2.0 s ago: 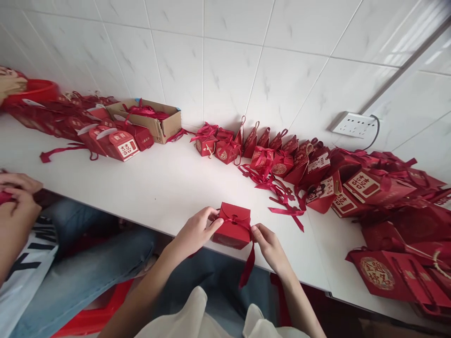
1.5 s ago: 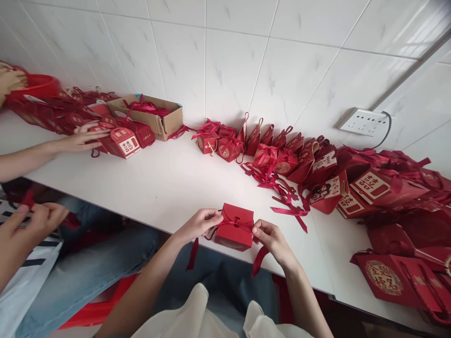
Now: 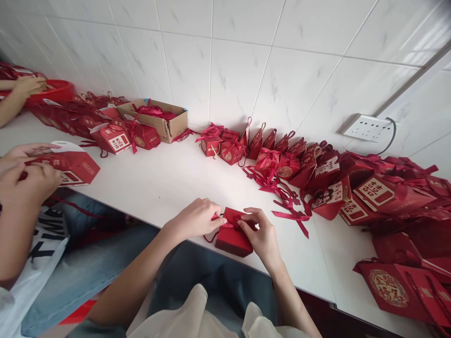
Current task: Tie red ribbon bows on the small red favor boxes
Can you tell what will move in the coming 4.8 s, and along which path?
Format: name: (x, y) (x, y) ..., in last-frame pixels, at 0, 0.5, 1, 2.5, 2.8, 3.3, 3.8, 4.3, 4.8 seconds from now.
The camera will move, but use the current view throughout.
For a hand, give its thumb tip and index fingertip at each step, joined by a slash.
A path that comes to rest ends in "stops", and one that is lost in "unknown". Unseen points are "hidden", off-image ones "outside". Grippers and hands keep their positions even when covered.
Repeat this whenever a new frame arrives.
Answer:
left hand: (225, 219)/(213, 224) (236, 216)/(236, 223) (242, 212)/(240, 209) (236, 217)/(238, 231) (236, 217)/(238, 229) (235, 216)/(236, 231) (227, 221)/(228, 223) (228, 229)/(228, 234) (226, 228)/(224, 233)
right hand: (241, 220)/(240, 215) (240, 221)/(234, 219) (239, 222)/(246, 220) (247, 223)/(242, 225) (242, 231)/(239, 229) (250, 226)/(241, 231) (259, 229)/(251, 228) (243, 222)/(252, 240) (247, 226)/(250, 237)

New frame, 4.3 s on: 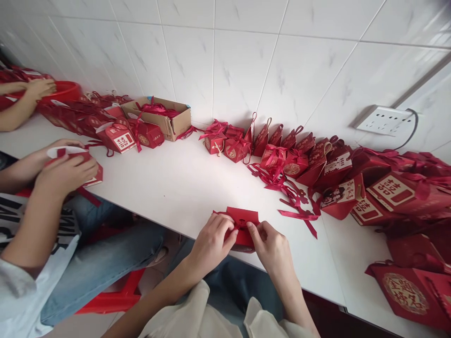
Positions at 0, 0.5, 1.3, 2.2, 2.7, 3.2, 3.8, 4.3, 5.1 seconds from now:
left hand: (233, 229)/(233, 233) (231, 227)/(229, 233) (227, 221)/(228, 227) (232, 217)/(229, 228) (231, 215)/(225, 227) (230, 215)/(224, 227) (231, 222)/(226, 231) (230, 224)/(242, 229) (230, 225)/(243, 227)
right hand: (248, 223)/(258, 240) (252, 226)/(255, 237) (259, 226)/(260, 237) (255, 223)/(263, 241) (257, 225)/(261, 239) (257, 224)/(261, 237) (234, 212)/(238, 217) (246, 206)/(249, 213) (258, 215)/(270, 225)

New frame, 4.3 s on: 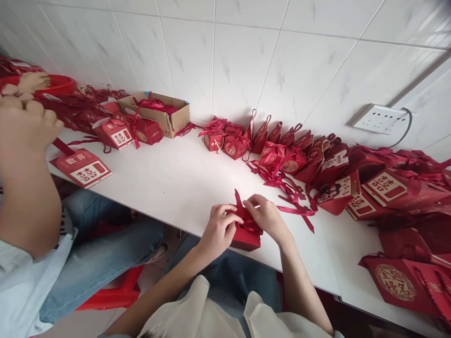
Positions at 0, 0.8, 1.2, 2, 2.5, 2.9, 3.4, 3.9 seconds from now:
small red favor box with ribbon: (245, 231) (247, 231) (247, 231) (243, 228) (244, 227) (240, 221) (224, 213) (228, 206)
left hand: (231, 220)/(243, 224) (231, 220)/(244, 223) (231, 221)/(248, 221) (230, 218)/(223, 227) (229, 217)/(222, 227) (225, 222)/(214, 202) (206, 206)/(201, 197) (212, 199)/(208, 200)
right hand: (247, 202)/(249, 208) (258, 211)/(270, 220) (258, 199)/(262, 198) (257, 224)/(268, 241) (260, 221)/(263, 235) (270, 219)/(260, 218) (252, 225)/(254, 213) (230, 222)/(243, 184)

